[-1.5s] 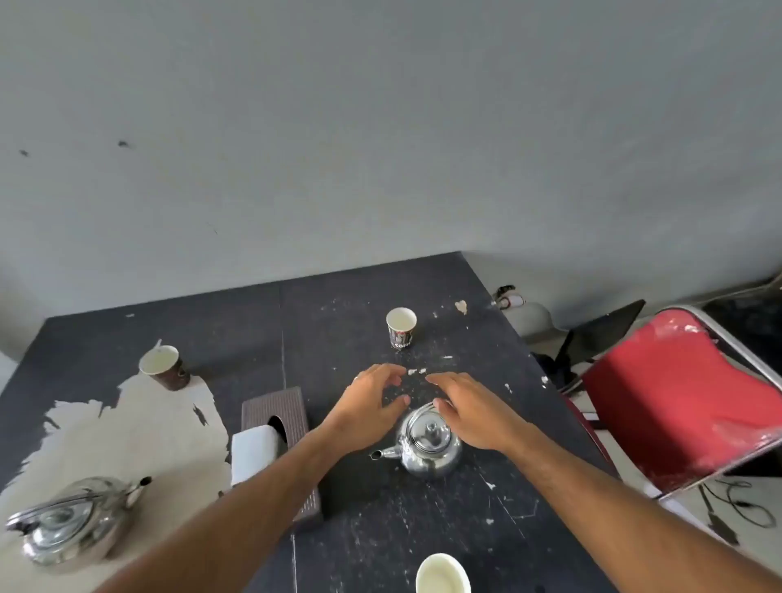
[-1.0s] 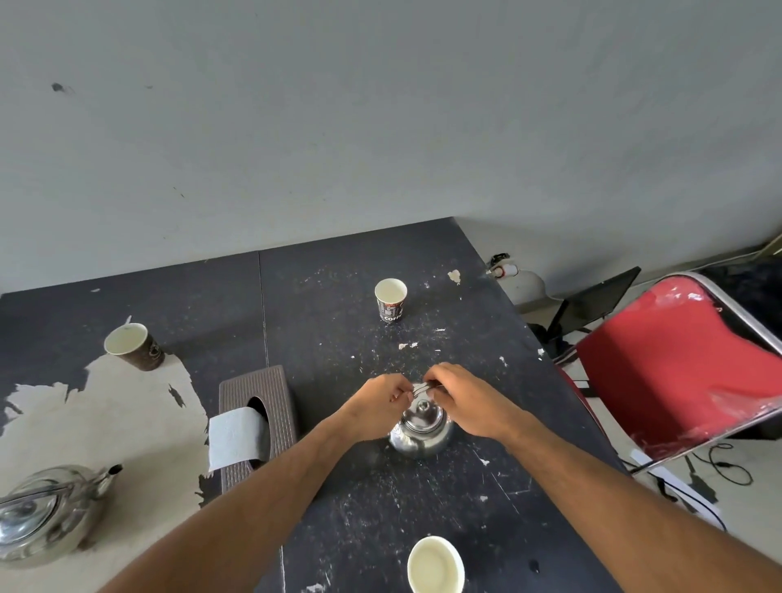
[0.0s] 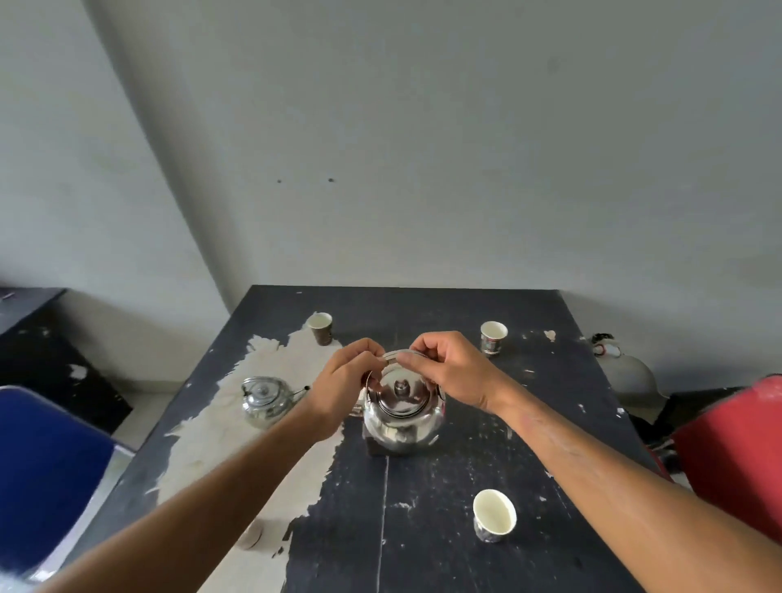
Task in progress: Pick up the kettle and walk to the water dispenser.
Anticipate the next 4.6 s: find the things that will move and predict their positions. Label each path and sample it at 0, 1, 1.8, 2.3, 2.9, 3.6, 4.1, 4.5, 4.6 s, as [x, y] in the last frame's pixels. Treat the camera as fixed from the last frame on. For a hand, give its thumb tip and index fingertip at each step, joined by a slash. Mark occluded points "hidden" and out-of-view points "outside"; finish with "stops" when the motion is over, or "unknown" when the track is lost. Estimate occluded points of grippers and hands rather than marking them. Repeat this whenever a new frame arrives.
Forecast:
small steel kettle: [403, 413] outside outside outside outside outside outside outside outside
round steel kettle lid: [402, 391] outside outside outside outside outside outside outside outside
left hand: [380, 365]/[385, 373] outside outside outside outside outside outside outside outside
right hand: [396, 353]/[408, 370] outside outside outside outside outside outside outside outside

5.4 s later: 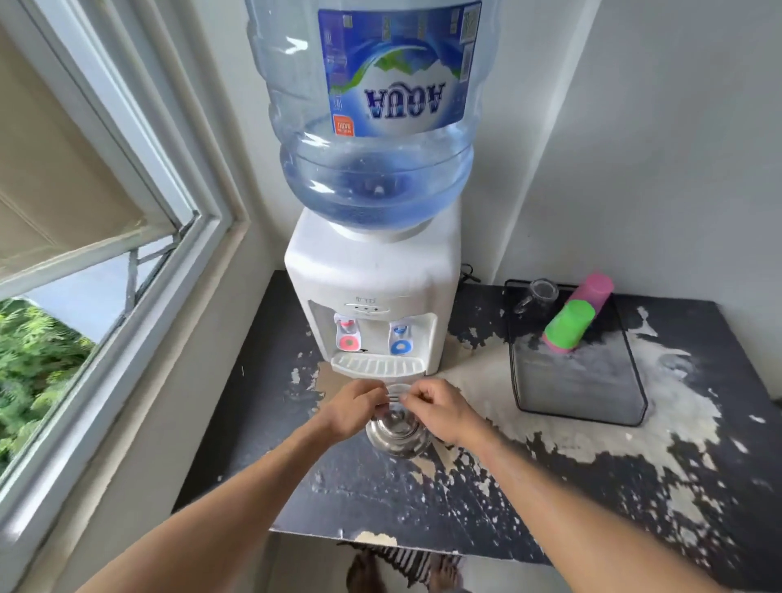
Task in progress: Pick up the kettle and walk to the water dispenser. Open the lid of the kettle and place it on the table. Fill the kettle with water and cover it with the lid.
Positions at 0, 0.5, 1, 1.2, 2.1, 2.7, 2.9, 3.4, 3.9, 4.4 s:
small steel kettle: [400, 425] [403, 432] [410, 424] [411, 428] [410, 431] [412, 429] [411, 428] [409, 429] [408, 420] [399, 385]
round steel kettle lid: [398, 416] [404, 425] [410, 420] [410, 420] [421, 398] [455, 419] [455, 420] [452, 423] [449, 426] [446, 429]
left hand: [383, 398]/[384, 414] [394, 410]/[395, 422] [401, 447]/[398, 424] [403, 465]/[397, 402] [413, 448]/[400, 397] [413, 450]/[399, 391] [416, 448]/[392, 389] [407, 439]/[354, 432] [403, 430]/[375, 422] [391, 386]/[371, 383]
right hand: [399, 394]/[406, 412] [407, 405]/[408, 411] [420, 450]/[422, 443] [420, 465]/[426, 431] [429, 396]/[432, 394] [461, 425]/[457, 414] [460, 423]/[459, 412] [421, 414]/[432, 396] [421, 407]/[427, 391] [413, 362]/[422, 366]

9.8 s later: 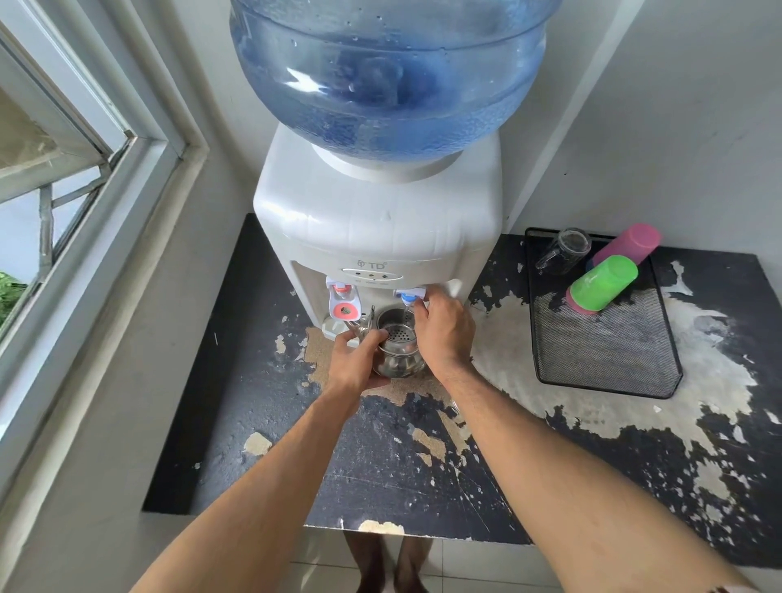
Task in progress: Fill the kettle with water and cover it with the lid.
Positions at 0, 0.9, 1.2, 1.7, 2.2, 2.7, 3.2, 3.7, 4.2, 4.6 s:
small steel kettle: [398, 344] [410, 394] [412, 399] [418, 399] [416, 401] [412, 402] [412, 402] [418, 405] [423, 414] [503, 425]
round steel kettle lid: [460, 404] [460, 404] [468, 400] [471, 378] [423, 391] [417, 393] [416, 395] [419, 388] [425, 398] [508, 402]
left hand: [384, 334]/[362, 335] [390, 391]/[373, 381] [390, 399]/[373, 387] [399, 401]/[382, 387] [401, 414]/[404, 400] [404, 415]/[403, 408] [398, 416]/[393, 432] [399, 389]/[408, 412] [414, 384]/[413, 382] [505, 365]/[487, 385]
right hand: [415, 300]/[420, 298] [463, 361]/[459, 362] [473, 401]/[473, 391] [475, 380]/[473, 372] [429, 392]/[427, 385] [425, 394]/[423, 388] [422, 401]/[417, 379] [430, 424]/[421, 402] [433, 395]/[427, 385] [523, 390]/[531, 398]

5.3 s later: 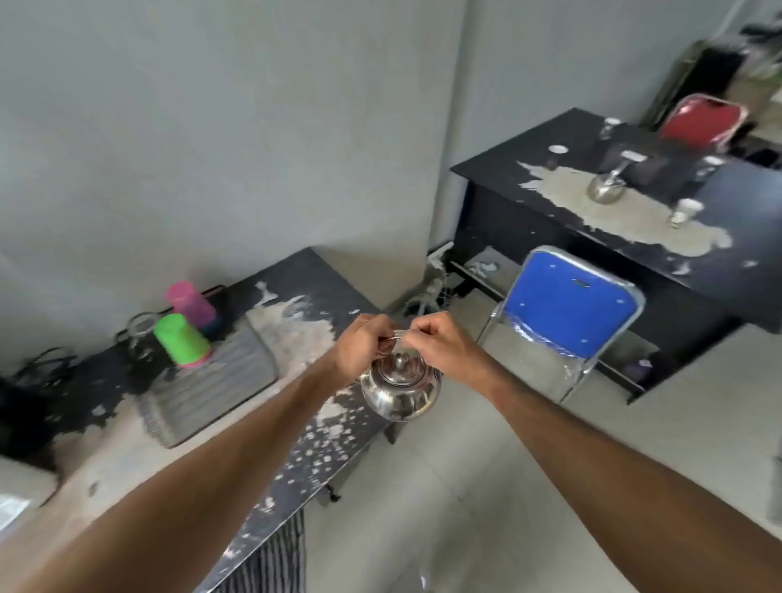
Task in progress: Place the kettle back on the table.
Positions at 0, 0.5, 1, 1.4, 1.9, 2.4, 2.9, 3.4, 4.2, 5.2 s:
small steel kettle: [401, 383] [644, 332] outside outside outside outside outside outside [772, 116] [680, 146]
round steel kettle lid: [401, 366] [661, 314] outside outside outside outside outside outside [777, 106] [683, 138]
left hand: [390, 333]/[378, 341] [665, 283]/[656, 278] outside outside outside outside outside outside [777, 96]/outside [683, 127]/[690, 129]
right hand: [400, 340]/[419, 354] [680, 293]/[704, 310] outside outside outside outside outside outside [779, 93]/outside [686, 126]/[690, 130]

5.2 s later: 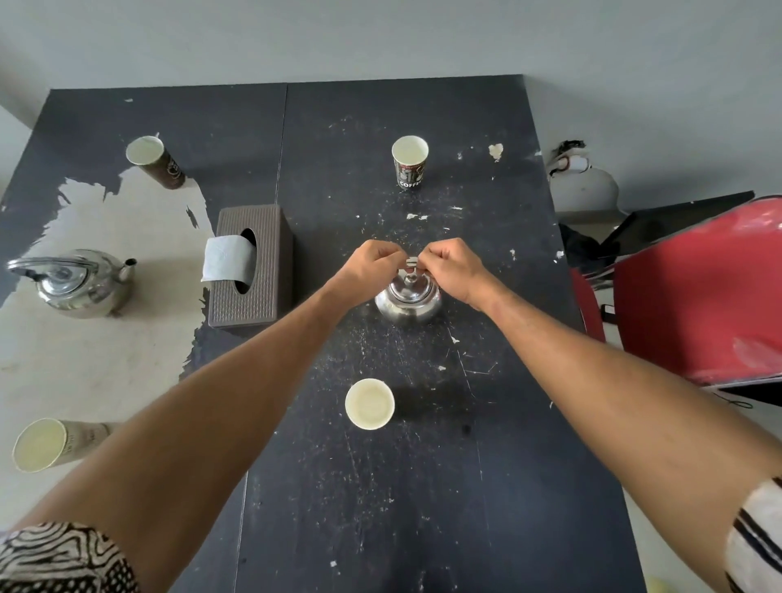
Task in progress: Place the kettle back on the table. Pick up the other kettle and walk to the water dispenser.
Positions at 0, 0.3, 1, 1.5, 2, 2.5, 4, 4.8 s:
larger steel kettle: [83, 284] [83, 284] [83, 284] [83, 284] [83, 284] [83, 284] outside outside
left hand: [400, 259]/[410, 276] [398, 260]/[407, 276] [337, 291]/[342, 255] [120, 383]/[89, 305] outside outside outside outside
right hand: [421, 260]/[427, 279] [422, 261]/[424, 280] [360, 282]/[357, 251] [140, 373]/[153, 307] outside outside outside outside

